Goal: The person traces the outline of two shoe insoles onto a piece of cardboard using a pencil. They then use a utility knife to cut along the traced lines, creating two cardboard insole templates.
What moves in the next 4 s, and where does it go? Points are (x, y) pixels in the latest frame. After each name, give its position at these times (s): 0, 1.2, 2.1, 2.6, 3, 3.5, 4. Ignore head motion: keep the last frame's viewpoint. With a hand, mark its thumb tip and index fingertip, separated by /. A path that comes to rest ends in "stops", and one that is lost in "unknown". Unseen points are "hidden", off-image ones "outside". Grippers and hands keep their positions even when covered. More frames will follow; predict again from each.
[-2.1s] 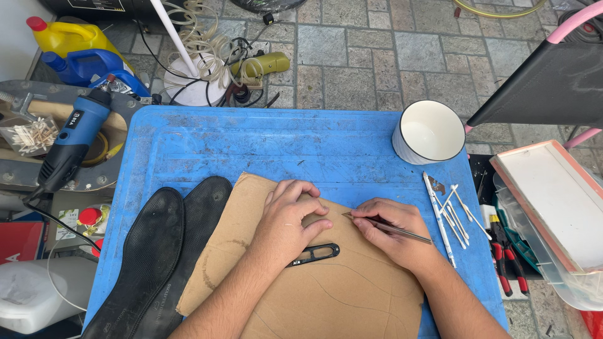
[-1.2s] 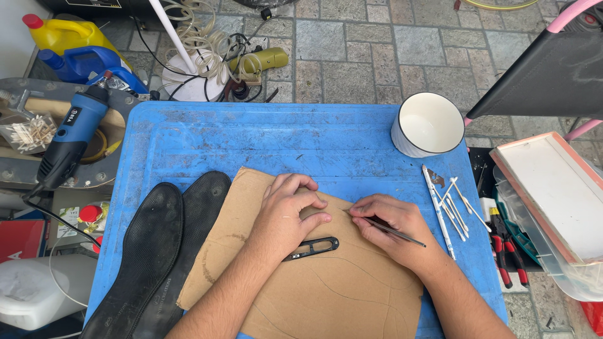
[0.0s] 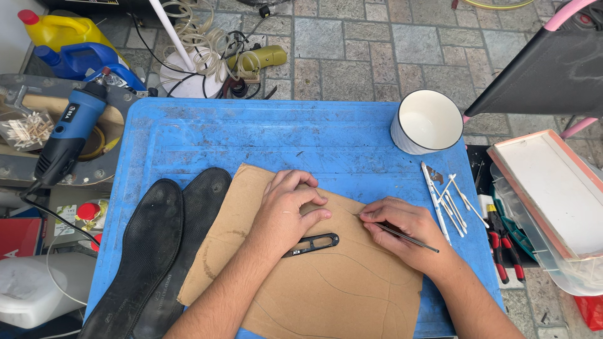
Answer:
brown cardboard sheet with insole outlines: (305, 266) (305, 265) (290, 281) (294, 299) (295, 315) (312, 267) (318, 270)
slim metal craft knife: (398, 234) (408, 239) (400, 276) (418, 315) (430, 307) (430, 318) (409, 228)
black thread snips: (308, 245) (308, 245) (250, 142) (298, 144) (292, 155) stops
left hand: (330, 217)/(321, 203) (329, 216)/(320, 201) (245, 158)/(241, 149) (306, 154)/(295, 143) (303, 214)/(277, 191) (357, 166)/(331, 149) (338, 199)/(335, 183)
right hand: (368, 231)/(365, 220) (380, 238)/(378, 227) (380, 252)/(386, 245) (403, 295)/(405, 283) (421, 297)/(419, 278) (428, 308)/(427, 293) (381, 224)/(380, 217)

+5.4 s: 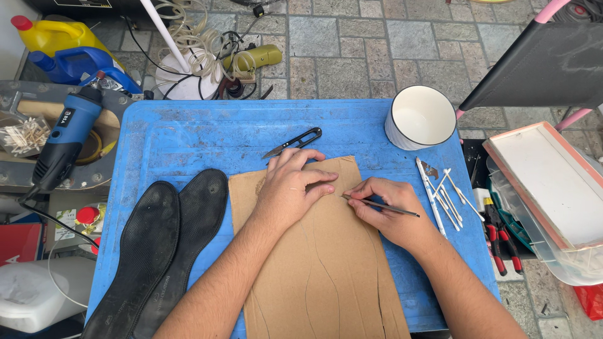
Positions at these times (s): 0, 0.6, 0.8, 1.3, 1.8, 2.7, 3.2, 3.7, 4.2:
brown cardboard sheet with insole outlines: (313, 256) (312, 259) (313, 259) (312, 259) (312, 261) (312, 262) (313, 263) (312, 263) (324, 266)
slim metal craft knife: (381, 205) (382, 217) (384, 218) (388, 226) (385, 235) (395, 246) (400, 257) (407, 272) (405, 243)
left hand: (332, 192)/(333, 177) (332, 192)/(332, 178) (332, 192)/(332, 178) (332, 192)/(332, 178) (333, 193)/(333, 179) (334, 193)/(333, 180) (335, 194)/(334, 180) (335, 194)/(334, 179) (314, 192)/(298, 166)
right hand: (353, 205)/(356, 200) (353, 210)/(359, 206) (355, 212)/(361, 209) (360, 217)/(365, 214) (358, 222)/(363, 217) (366, 229)/(371, 228) (373, 239)/(380, 239) (378, 250)/(385, 250) (375, 236)/(379, 232)

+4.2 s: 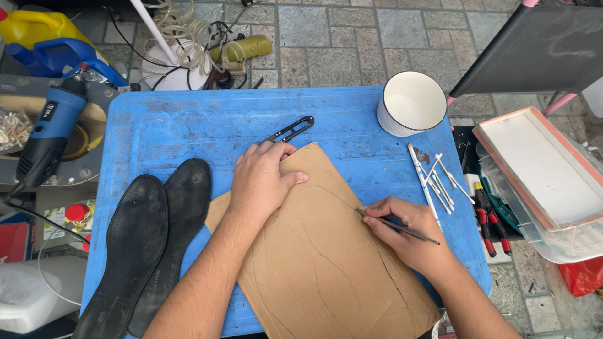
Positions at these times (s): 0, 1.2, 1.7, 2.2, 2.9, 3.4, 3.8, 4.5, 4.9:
brown cardboard sheet with insole outlines: (318, 252) (318, 254) (316, 254) (306, 271) (343, 221) (302, 254) (313, 247) (320, 237) (297, 282)
slim metal craft knife: (398, 227) (404, 263) (403, 276) (468, 262) (455, 241) (453, 268) (387, 262) (401, 261) (387, 241)
left hand: (307, 179)/(291, 153) (307, 180)/(292, 155) (305, 180)/(291, 155) (321, 179)/(324, 169) (278, 246)/(247, 212) (255, 181)/(263, 174) (281, 158)/(288, 136) (240, 237)/(217, 216) (261, 234)/(274, 201)
right hand: (369, 220)/(372, 217) (378, 246)/(384, 241) (378, 253)/(388, 253) (441, 232)/(425, 221) (429, 212)/(447, 224) (441, 243)/(430, 224) (370, 258)/(358, 251) (379, 248)/(374, 237) (362, 234)/(358, 216)

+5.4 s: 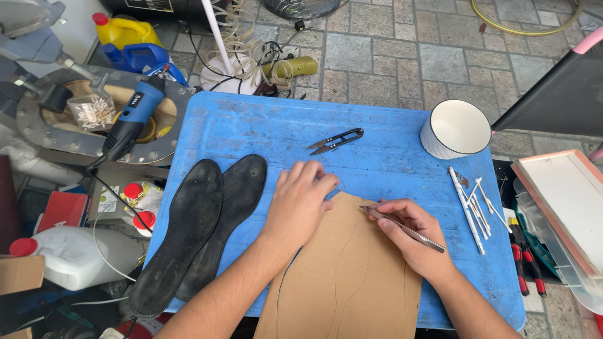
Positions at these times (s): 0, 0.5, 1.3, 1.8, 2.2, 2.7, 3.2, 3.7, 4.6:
brown cardboard sheet with insole outlines: (341, 282) (345, 273) (346, 268) (345, 268) stops
slim metal craft knife: (402, 229) (372, 191) (367, 183) (367, 183) (367, 184) (368, 184) (368, 183) (371, 183) (375, 189)
left hand: (331, 209)/(334, 185) (330, 218)/(313, 211) (331, 217)/(325, 209) (331, 218)/(326, 209) (331, 218)/(326, 209) (330, 218)/(327, 210) (331, 218)/(326, 210) (331, 217)/(326, 210) (332, 218)/(334, 191)
right hand: (381, 222)/(377, 211) (356, 200)/(353, 194) (348, 194)/(348, 191) (347, 194)/(349, 191) (347, 194)/(349, 193) (347, 194)/(350, 193) (348, 194)/(350, 192) (349, 193)/(352, 190) (354, 199)/(354, 195)

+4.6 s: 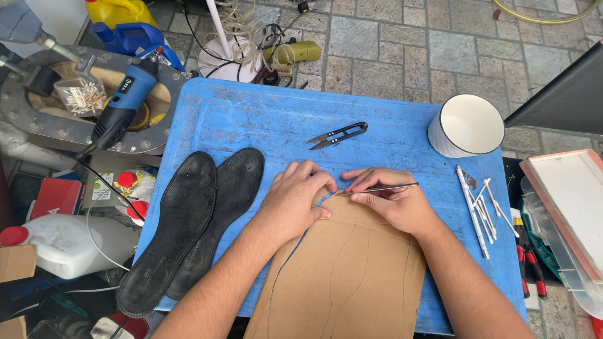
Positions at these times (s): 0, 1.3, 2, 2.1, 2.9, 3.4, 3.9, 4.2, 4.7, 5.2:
slim metal craft knife: (377, 189) (380, 194) (384, 197) (386, 197) (387, 204) (390, 204) (391, 215) (396, 218) (391, 231) (387, 242)
left hand: (329, 218)/(332, 190) (337, 212)/(343, 190) stops
right hand: (354, 199)/(354, 195) (359, 200)/(360, 199) (361, 202)/(366, 201) (362, 203)/(366, 202) (362, 206)/(366, 204) (365, 206)/(369, 207) (366, 212)/(372, 213) (371, 215)/(375, 216) (368, 222)/(376, 222) (367, 228)/(376, 229)

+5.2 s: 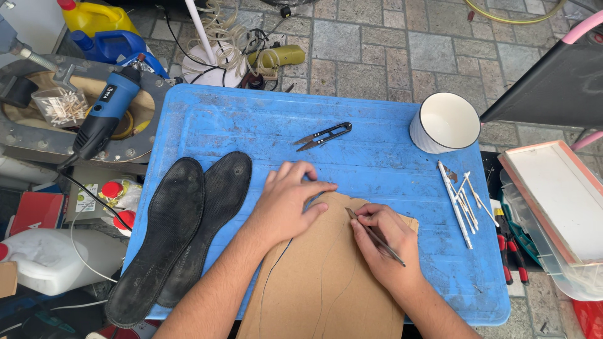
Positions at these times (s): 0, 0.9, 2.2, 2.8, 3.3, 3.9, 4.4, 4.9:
brown cardboard sheet with insole outlines: (328, 278) (371, 258) (373, 258) (374, 258) (378, 242) (381, 246) stops
slim metal craft knife: (376, 236) (369, 206) (371, 228) (368, 239) (353, 207) (355, 223) (355, 226) (357, 235)
left hand: (328, 212)/(335, 187) (337, 214)/(323, 187) (337, 215)/(325, 188) (337, 215)/(323, 186) (302, 181)/(288, 188) (307, 193)/(306, 176) (311, 195)/(315, 182) (311, 196)/(315, 182)
right hand: (356, 224)/(365, 224) (345, 206)/(345, 199) (349, 220)/(352, 215) (349, 225)/(355, 223) (331, 203)/(334, 197) (331, 216)/(335, 211) (332, 221)/(337, 218) (336, 228)/(341, 224)

